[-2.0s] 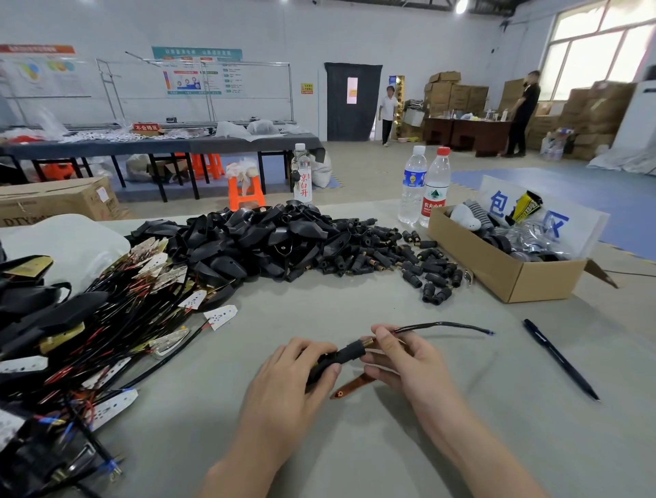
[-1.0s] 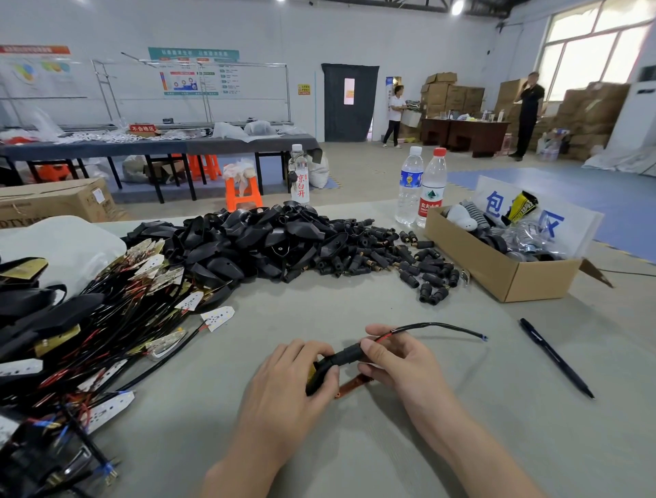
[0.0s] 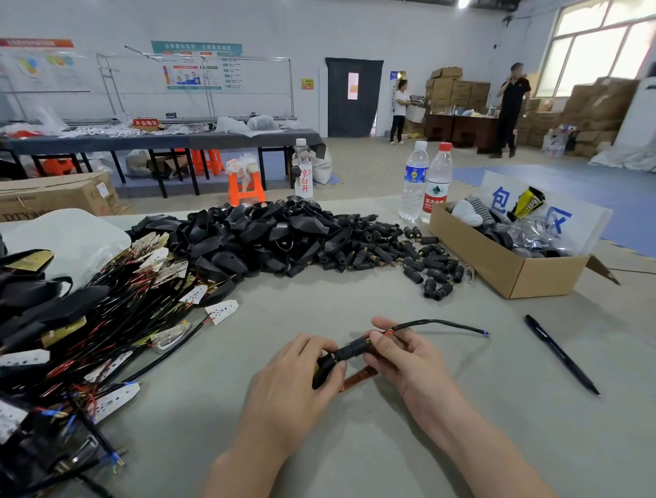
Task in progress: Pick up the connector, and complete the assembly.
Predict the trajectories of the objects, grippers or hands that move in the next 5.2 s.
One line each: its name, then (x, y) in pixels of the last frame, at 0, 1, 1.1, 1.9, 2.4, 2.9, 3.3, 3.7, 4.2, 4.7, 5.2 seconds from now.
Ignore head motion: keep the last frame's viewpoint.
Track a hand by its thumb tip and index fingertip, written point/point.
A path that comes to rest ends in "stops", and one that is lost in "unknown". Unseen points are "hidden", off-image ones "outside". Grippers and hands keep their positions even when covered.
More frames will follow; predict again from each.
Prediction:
left hand: (343, 367)/(336, 354) (349, 363)/(342, 357) (347, 362)/(341, 358) (350, 369)/(343, 360) (347, 363)/(340, 361) (348, 363)/(343, 356) (347, 365)/(342, 345) (346, 366)/(332, 340) (346, 365)/(333, 344) (348, 365)/(336, 350) (350, 369)/(337, 344)
right hand: (371, 337)/(369, 322) (375, 332)/(372, 325) (373, 332)/(372, 326) (374, 339)/(370, 334) (366, 338)/(356, 331) (358, 343)/(356, 334) (359, 347)/(356, 333) (357, 352)/(353, 336) (352, 352)/(346, 337) (352, 351)/(346, 335) (342, 353)/(337, 341)

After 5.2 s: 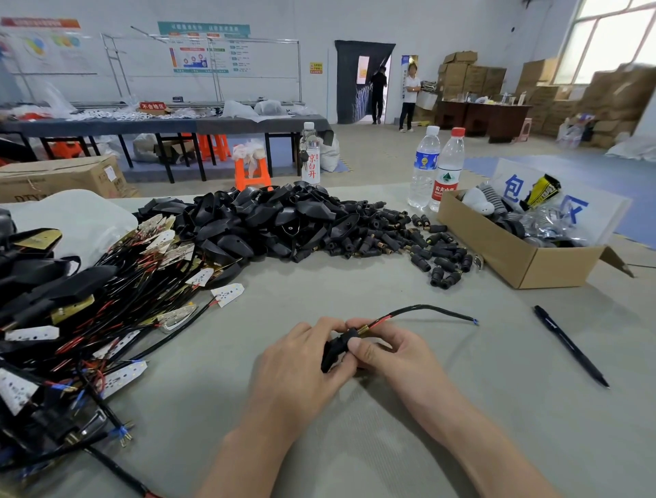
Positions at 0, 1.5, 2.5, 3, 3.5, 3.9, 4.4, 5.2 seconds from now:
black lamp housing with connector and cable: (339, 344) (340, 345) (354, 331) (353, 328) (353, 335) (355, 337) (362, 331) (343, 321)
left hand: (355, 353)/(342, 329) (359, 352)/(341, 343) (337, 339)/(336, 330) (330, 332)/(336, 321) (333, 342)/(336, 337) (331, 339)/(332, 332) (337, 335)/(350, 331) (319, 329)/(322, 310)
right hand: (347, 337)/(343, 325) (366, 325)/(358, 326) (403, 311)/(395, 309) (403, 308)/(393, 309) (396, 308)/(387, 311) (376, 313)/(368, 310) (378, 317)/(376, 309) (404, 305)/(382, 303)

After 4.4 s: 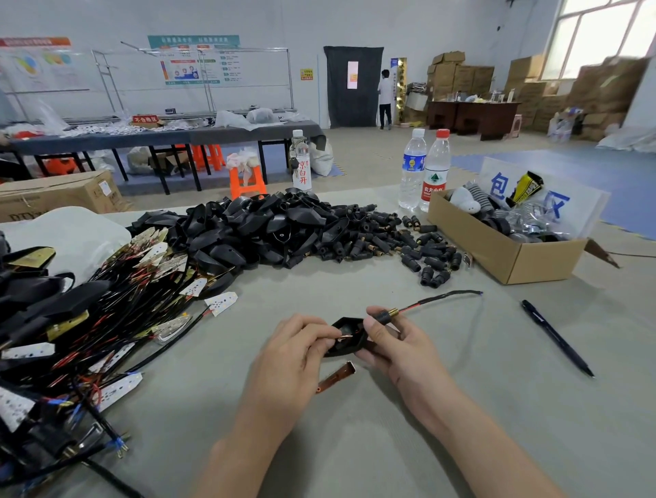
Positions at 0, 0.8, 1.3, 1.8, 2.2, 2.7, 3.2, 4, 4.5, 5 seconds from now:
black lamp housing with connector and cable: (352, 333) (333, 324) (293, 320) outside outside outside outside hidden hidden hidden
left hand: (326, 338)/(339, 333) (311, 333)/(312, 314) (272, 329)/(274, 309) outside outside outside outside (122, 330)/(127, 322) (119, 320)/(108, 311) (61, 146)/(93, 160)
right hand: (366, 319)/(365, 311) (391, 306)/(370, 305) (360, 302)/(344, 303) (11, 308)/outside outside outside outside (218, 288)/(212, 273) (247, 294)/(239, 279) (255, 299)/(247, 283)

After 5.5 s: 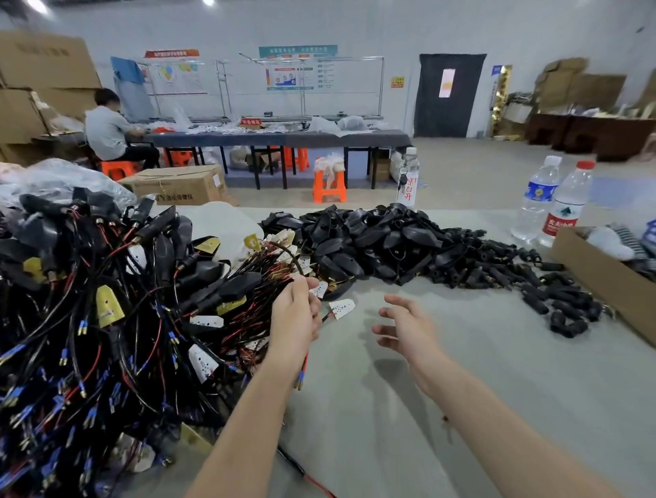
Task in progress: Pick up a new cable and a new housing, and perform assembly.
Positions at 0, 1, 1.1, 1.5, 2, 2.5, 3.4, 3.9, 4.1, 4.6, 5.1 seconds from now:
black cable with LED board: (295, 265) (292, 260) (302, 271) (365, 334) (366, 336) (367, 343) (373, 362) (388, 336) (390, 340) (394, 348) (404, 338)
black lamp housing: hidden (373, 251) (395, 273) (464, 336) (461, 347) (452, 348) (414, 366) (438, 346) (429, 349) (425, 350) (446, 340)
left hand: (301, 278)/(319, 286) (309, 263)/(319, 266) (319, 270)/(330, 268) (391, 328)/(406, 324) (388, 334)/(399, 329) (397, 343)/(408, 338) (419, 361)/(423, 353) (353, 328)/(364, 336) (364, 330)/(374, 340) (395, 345)/(399, 337) (359, 319)/(379, 335)
right hand: (391, 311)/(383, 299) (367, 251)/(368, 266) (394, 263)/(382, 280) (480, 334)/(438, 331) (462, 353)/(436, 341) (450, 363)/(438, 343) (446, 348)/(416, 347) (477, 345)/(452, 339) (468, 345)/(446, 342) (461, 348)/(436, 338) (481, 342)/(467, 331)

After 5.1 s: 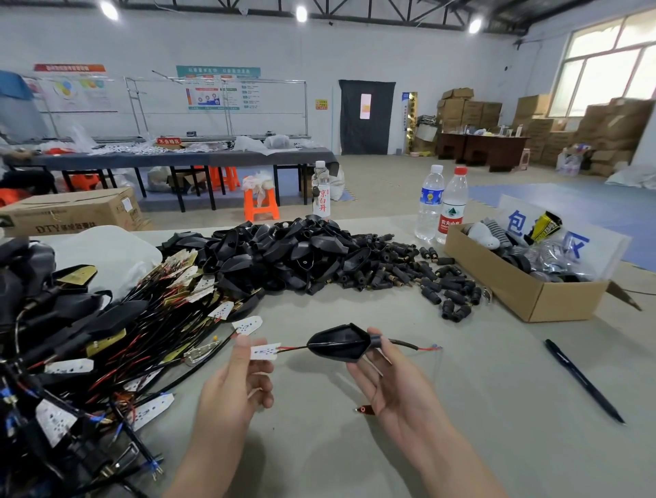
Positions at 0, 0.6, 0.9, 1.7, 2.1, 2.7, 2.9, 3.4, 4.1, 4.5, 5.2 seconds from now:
black cable with LED board: (297, 348) (295, 354) (295, 355) (367, 351) (371, 350) (373, 349) (372, 348) (282, 348) (241, 404) (229, 403) (214, 404)
black lamp housing: (341, 343) (328, 355) (325, 358) (301, 369) (302, 369) (303, 366) (303, 367) (207, 368) (169, 397) stops
left hand: (245, 336)/(273, 350) (256, 349)/(265, 344) (260, 350)/(270, 347) (287, 358)/(292, 356) (285, 362)/(283, 353) (291, 366)/(296, 351) (290, 367)/(296, 351) (181, 364)/(184, 349) (316, 381)/(327, 374) (291, 362)/(294, 362) (265, 349)/(272, 363)
right hand: (373, 339)/(359, 331) (363, 340)/(350, 333) (360, 341)/(349, 335) (336, 352)/(332, 351) (345, 352)/(335, 349) (344, 354)/(330, 346) (342, 355)/(324, 347) (386, 338)/(363, 334) (318, 367)/(301, 354) (390, 338)/(374, 325) (368, 353)/(347, 344)

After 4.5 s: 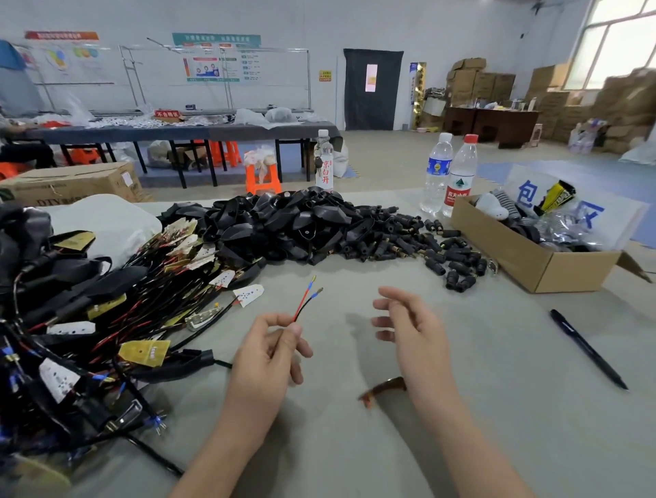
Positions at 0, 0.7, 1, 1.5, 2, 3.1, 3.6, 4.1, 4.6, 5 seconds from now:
black cable with LED board: (230, 366) (214, 366) (201, 360) (196, 356) (204, 354) (228, 357) (237, 357) (236, 359) (237, 361) (255, 353)
black cylindrical connector: hidden hidden hidden hidden (424, 262) (396, 296) (375, 312) (363, 317) (324, 340) (345, 328)
left hand: (293, 328)/(295, 327) (265, 314)/(273, 328) (232, 308)/(246, 320) (229, 304)/(242, 314) (251, 303)/(260, 315) (296, 326)/(295, 332) (316, 341)/(309, 349) (318, 340)/(310, 348) (297, 335)/(306, 329) (354, 363)/(355, 355)
right hand: (393, 305)/(377, 292) (370, 319)/(349, 309) (332, 295)/(313, 285) (304, 273)/(297, 268) (423, 273)/(422, 265) (392, 300)/(386, 287) (373, 315)/(371, 300) (356, 325)/(360, 302) (347, 320)/(322, 320) (373, 311)/(344, 309)

